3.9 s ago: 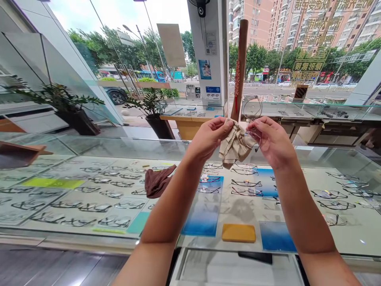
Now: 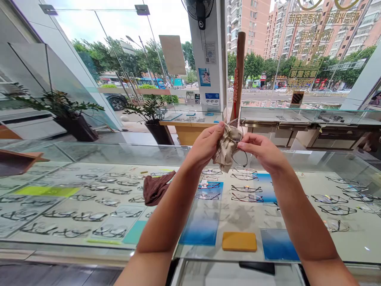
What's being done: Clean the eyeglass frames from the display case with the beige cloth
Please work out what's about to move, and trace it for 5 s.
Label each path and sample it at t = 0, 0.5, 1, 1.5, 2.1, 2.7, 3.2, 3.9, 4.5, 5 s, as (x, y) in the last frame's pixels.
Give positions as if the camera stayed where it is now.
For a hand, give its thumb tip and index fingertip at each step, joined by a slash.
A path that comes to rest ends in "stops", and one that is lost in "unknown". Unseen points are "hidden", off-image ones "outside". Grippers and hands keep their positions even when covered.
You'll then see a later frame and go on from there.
round thin metal eyeglasses: (239, 145) (240, 143) (240, 144) (242, 145) (243, 148) (250, 149) (243, 150) (248, 135) (243, 143) (261, 138)
beige cloth: (227, 147) (231, 143) (230, 144) (230, 147) (237, 148) (235, 151) (230, 146) (223, 137) (224, 138) (213, 142)
left hand: (227, 120)/(231, 136) (236, 124)/(245, 129) (241, 134)/(238, 132) (239, 132)/(237, 135) (237, 125)/(235, 137) (237, 127)/(236, 139) (232, 123)/(230, 138) (209, 116)/(221, 112) (211, 115)/(222, 108) (226, 120)/(211, 142)
right hand: (236, 144)/(243, 148) (239, 137)/(244, 141) (233, 142)/(242, 147) (236, 142)/(246, 148) (235, 149)/(240, 152) (240, 146)/(244, 152) (234, 147)/(237, 153) (244, 133)/(250, 138) (227, 154)/(229, 157) (260, 135)/(264, 143)

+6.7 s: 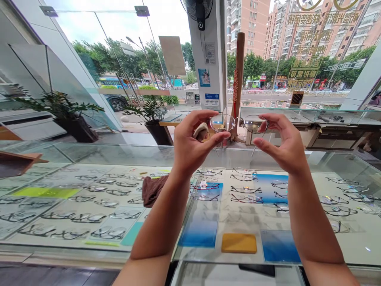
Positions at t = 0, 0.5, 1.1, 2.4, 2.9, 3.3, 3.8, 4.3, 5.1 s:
left hand: (230, 134)/(219, 114) (231, 135)/(220, 114) (227, 131)/(219, 112) (229, 129)/(219, 110) (232, 130)/(220, 107) (232, 129)/(214, 108) (231, 128)/(211, 109) (234, 131)/(212, 110) (232, 129)/(210, 107)
right hand: (251, 140)/(258, 118) (253, 135)/(259, 119) (256, 135)/(265, 114) (258, 132)/(264, 113) (254, 135)/(265, 107) (253, 135)/(260, 108) (271, 122)/(268, 109) (281, 117)/(266, 115) (277, 116)/(260, 117)

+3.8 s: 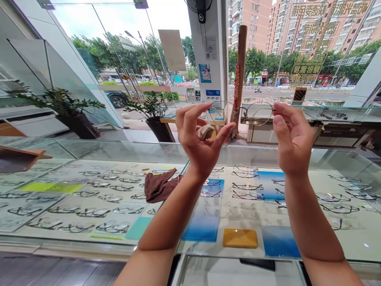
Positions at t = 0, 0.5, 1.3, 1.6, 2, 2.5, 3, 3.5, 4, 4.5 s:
round thin metal eyeglasses: (242, 113) (243, 115) (243, 114) (240, 114) (240, 116) (252, 136) (242, 131) (319, 168) (321, 182) (323, 191)
beige cloth: (207, 133) (208, 133) (206, 133) (203, 131) (207, 133) (224, 155) (228, 163) (235, 178) (230, 203) (235, 226)
left hand: (233, 124)/(213, 105) (236, 128)/(214, 105) (235, 126)/(212, 102) (233, 122)/(210, 102) (226, 118)/(210, 103) (241, 123)/(239, 131) (250, 125)/(245, 142) (249, 185)/(242, 187) (235, 206)/(233, 209) (236, 232)/(238, 234)
right hand: (275, 118)/(271, 105) (285, 114)/(270, 111) (281, 112)/(263, 113) (277, 114)/(262, 115) (279, 115)/(261, 118) (246, 139)/(242, 123) (246, 143)/(240, 139) (314, 168)/(312, 168) (315, 178)/(312, 179) (319, 183)/(315, 183)

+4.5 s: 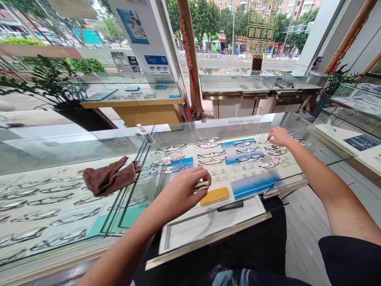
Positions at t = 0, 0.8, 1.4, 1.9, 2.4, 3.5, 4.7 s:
beige cloth: (201, 185) (200, 180) (176, 147) (174, 136) (172, 128) (177, 128) (133, 121)
black-rimmed eyeglasses: (249, 158) (245, 158) (204, 132) (198, 125) (195, 126) (201, 128) (217, 113)
left hand: (203, 188)/(205, 189) (212, 179)/(212, 183) (208, 135)/(204, 139) (204, 130)/(200, 135) (203, 130)/(200, 132) (197, 130)/(199, 129) (150, 117)/(151, 123)
right hand: (271, 140)/(268, 142) (255, 157)/(253, 160) (218, 130)/(213, 129) (208, 130)/(200, 128) (208, 130)/(199, 132) (206, 129)/(208, 131) (226, 111)/(225, 115)

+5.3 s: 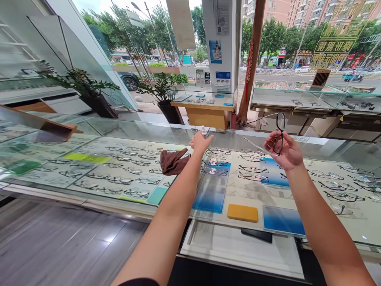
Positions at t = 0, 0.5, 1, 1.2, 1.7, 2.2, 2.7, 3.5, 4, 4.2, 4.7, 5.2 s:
small white spray bottle: (203, 133) (200, 125) (228, 107) (230, 110) (234, 114) (236, 115) (240, 122) (213, 128) (213, 138) stops
beige cloth: (192, 144) (192, 144) (192, 144) (192, 144) (192, 144) (192, 144) (192, 144) (192, 144) (192, 144) (192, 144) (193, 148) (200, 102)
black-rimmed eyeglasses: (279, 133) (278, 133) (272, 100) (267, 107) (255, 116) (257, 116) (263, 111) (263, 109) (262, 111) (263, 109) stops
left hand: (211, 136)/(203, 132) (206, 128)/(205, 126) (212, 79)/(231, 112) (218, 79)/(233, 116) (239, 104)/(238, 120) (239, 103)/(238, 119) (251, 118)/(243, 130) (215, 133)/(215, 131) (216, 138)/(213, 136) (207, 134)/(204, 131) (207, 132)/(204, 129) (203, 104)/(205, 104)
right hand: (281, 130)/(279, 135) (282, 130)/(277, 135) (275, 97)/(278, 105) (269, 104)/(271, 112) (249, 116)/(257, 120) (251, 114)/(257, 118) (260, 107)/(265, 114) (261, 105)/(266, 112) (260, 106)/(265, 112) (261, 106)/(267, 112) (261, 107)/(266, 112) (265, 107)/(269, 111)

